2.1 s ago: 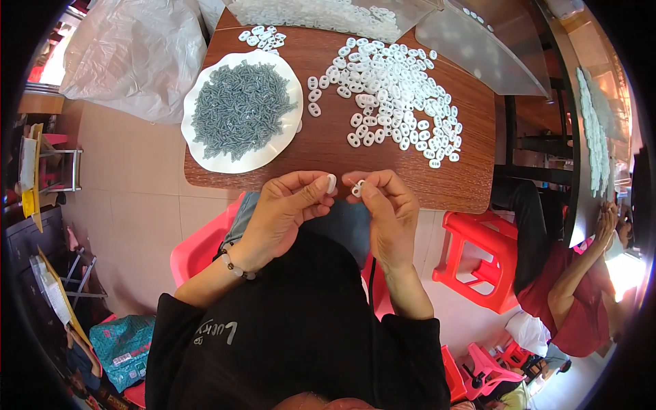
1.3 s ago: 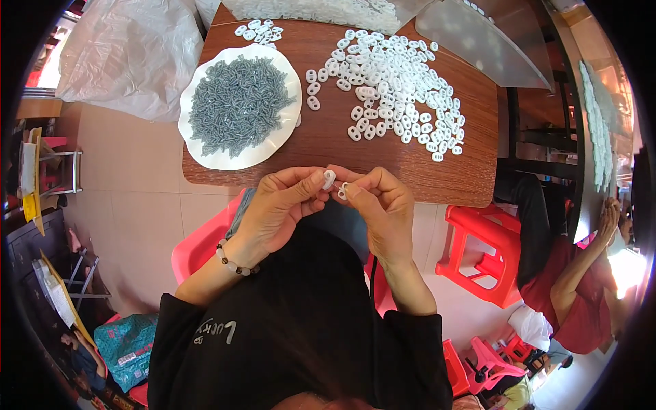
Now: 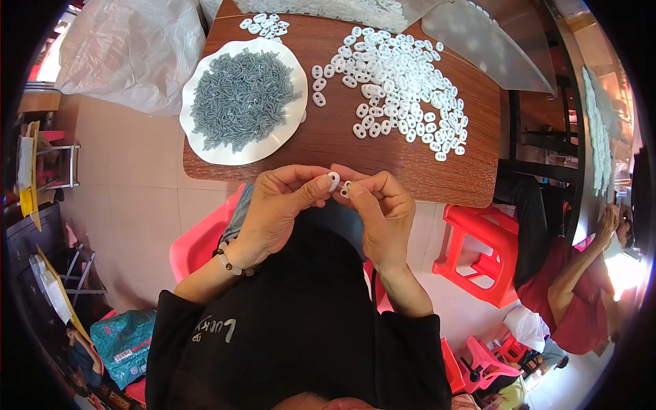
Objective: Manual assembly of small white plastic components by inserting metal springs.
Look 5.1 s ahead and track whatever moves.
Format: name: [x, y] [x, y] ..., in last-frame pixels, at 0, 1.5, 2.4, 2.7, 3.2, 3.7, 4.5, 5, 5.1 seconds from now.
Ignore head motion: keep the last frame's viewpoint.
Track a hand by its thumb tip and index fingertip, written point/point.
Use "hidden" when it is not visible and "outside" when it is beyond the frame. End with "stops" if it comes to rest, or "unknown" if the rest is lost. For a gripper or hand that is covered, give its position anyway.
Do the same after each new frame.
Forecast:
white oval plastic housing: [333, 181] [335, 188] [357, 182] [378, 173] [390, 171] [395, 193] [385, 182] [359, 154] [356, 145]
small white two-hole plastic insert: [345, 190] [340, 193] [355, 192] [374, 182] [386, 181] [387, 206] [386, 197] [372, 146] [371, 131]
left hand: [323, 181]/[330, 175] [325, 190]/[333, 182] [343, 184]/[355, 178] [362, 165]/[378, 168] [383, 170]/[389, 170] [386, 193]/[388, 190] [376, 179]/[381, 183] [353, 154]/[351, 156] [348, 146]/[347, 139]
right hand: [357, 187]/[353, 190] [347, 198]/[347, 194] [361, 196]/[363, 192] [382, 184]/[379, 186] [394, 184]/[393, 187] [385, 210]/[392, 163] [393, 197]/[394, 195] [379, 152]/[379, 146] [378, 139]/[378, 135]

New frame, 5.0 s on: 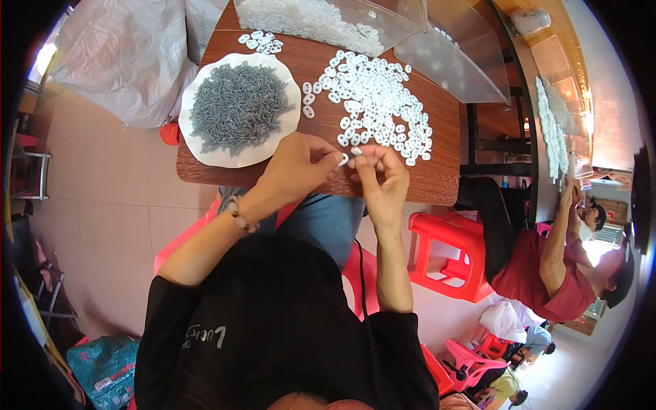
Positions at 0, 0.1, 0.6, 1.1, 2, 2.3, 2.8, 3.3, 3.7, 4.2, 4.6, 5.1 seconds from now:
white oval plastic housing: [342, 160] [339, 153] [334, 153] [334, 150] [346, 148] [342, 147] [348, 144] [346, 150] [343, 153] [341, 155] [340, 154] [351, 148]
small white two-hole plastic insert: [356, 151] [353, 140] hidden hidden hidden hidden hidden hidden [309, 140] stops
left hand: [338, 159]/[335, 162] [332, 153]/[331, 147] [327, 162]/[331, 151] [329, 157]/[334, 143] [326, 149]/[329, 142] [326, 148]/[331, 139] [327, 152]/[331, 144] [333, 162]/[335, 154] [333, 162]/[334, 157] [331, 163]/[331, 160] [331, 161]/[328, 160] [328, 159]/[324, 155]
right hand: [361, 158]/[360, 152] [358, 147]/[358, 143] [343, 156]/[344, 147] [342, 157]/[346, 153] [348, 153]/[352, 148] [353, 148]/[355, 145] [355, 146]/[354, 140] [350, 153]/[349, 143] [348, 155]/[347, 145] [346, 156]/[346, 147] [345, 155]/[346, 149] [356, 150]/[356, 144]

